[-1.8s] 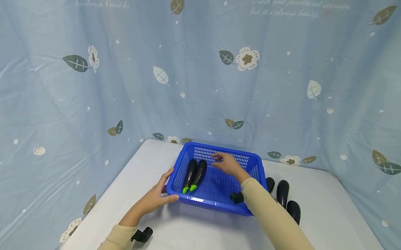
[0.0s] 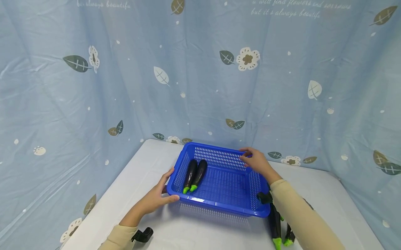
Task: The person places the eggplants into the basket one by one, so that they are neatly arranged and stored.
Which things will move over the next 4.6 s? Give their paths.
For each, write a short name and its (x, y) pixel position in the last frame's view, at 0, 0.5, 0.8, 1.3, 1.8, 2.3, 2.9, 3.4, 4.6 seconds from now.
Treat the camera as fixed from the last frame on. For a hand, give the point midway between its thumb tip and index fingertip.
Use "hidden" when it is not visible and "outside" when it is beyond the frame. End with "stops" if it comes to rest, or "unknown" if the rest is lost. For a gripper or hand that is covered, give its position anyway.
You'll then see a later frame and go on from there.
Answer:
right hand: (240, 155) (247, 155) (251, 155) (258, 159) (264, 162) (268, 170) (273, 176) (276, 179) (291, 191)

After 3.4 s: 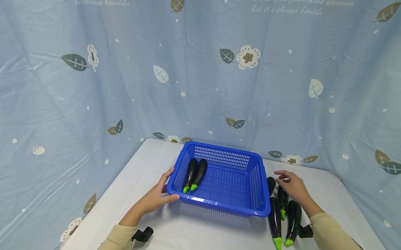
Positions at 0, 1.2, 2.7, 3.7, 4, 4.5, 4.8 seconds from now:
right hand: (277, 178) (292, 191) (292, 207) (291, 207) (293, 207) (297, 205) (297, 202)

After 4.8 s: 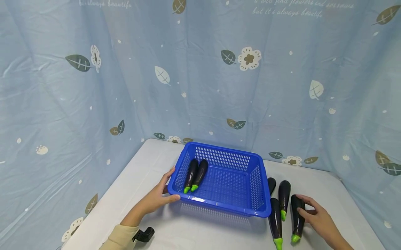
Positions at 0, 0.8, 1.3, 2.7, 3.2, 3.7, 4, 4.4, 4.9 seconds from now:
dark purple eggplant with green stem: (298, 217) (293, 209) (290, 205) (283, 194) (283, 189) (280, 184) (280, 181) (276, 179) (270, 176)
right hand: (297, 203) (293, 196) (289, 192) (284, 182) (284, 177) (281, 172) (281, 169) (277, 167) (270, 163)

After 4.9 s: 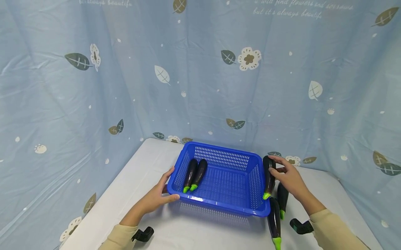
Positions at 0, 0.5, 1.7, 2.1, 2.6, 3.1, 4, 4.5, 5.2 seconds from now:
dark purple eggplant with green stem: (269, 176) (261, 173) (246, 169) (240, 168) (233, 169) (228, 169) (217, 176) (213, 177) (209, 179)
right hand: (269, 163) (261, 160) (245, 157) (239, 156) (232, 158) (227, 159) (215, 166) (211, 168) (209, 171)

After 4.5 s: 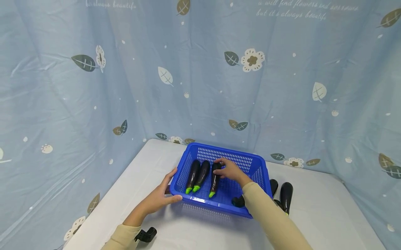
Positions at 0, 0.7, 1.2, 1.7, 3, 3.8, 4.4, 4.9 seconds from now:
right hand: (213, 169) (211, 172) (215, 170) (219, 169) (238, 162) (249, 158) (259, 158) (265, 162)

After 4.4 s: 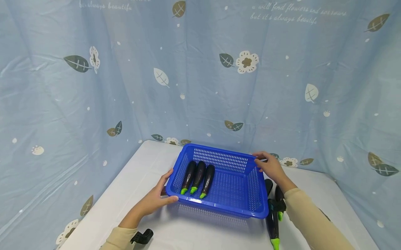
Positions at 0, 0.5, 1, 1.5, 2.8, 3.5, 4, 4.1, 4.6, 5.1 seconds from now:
dark purple eggplant with green stem: (279, 198) (279, 198) (279, 198) (279, 198) (279, 198) (281, 199) (282, 198) (283, 198) (283, 194) (281, 190)
right hand: (254, 158) (260, 162) (270, 167) (280, 174) (281, 187) (281, 187) (282, 185) (283, 184) (283, 181) (280, 177)

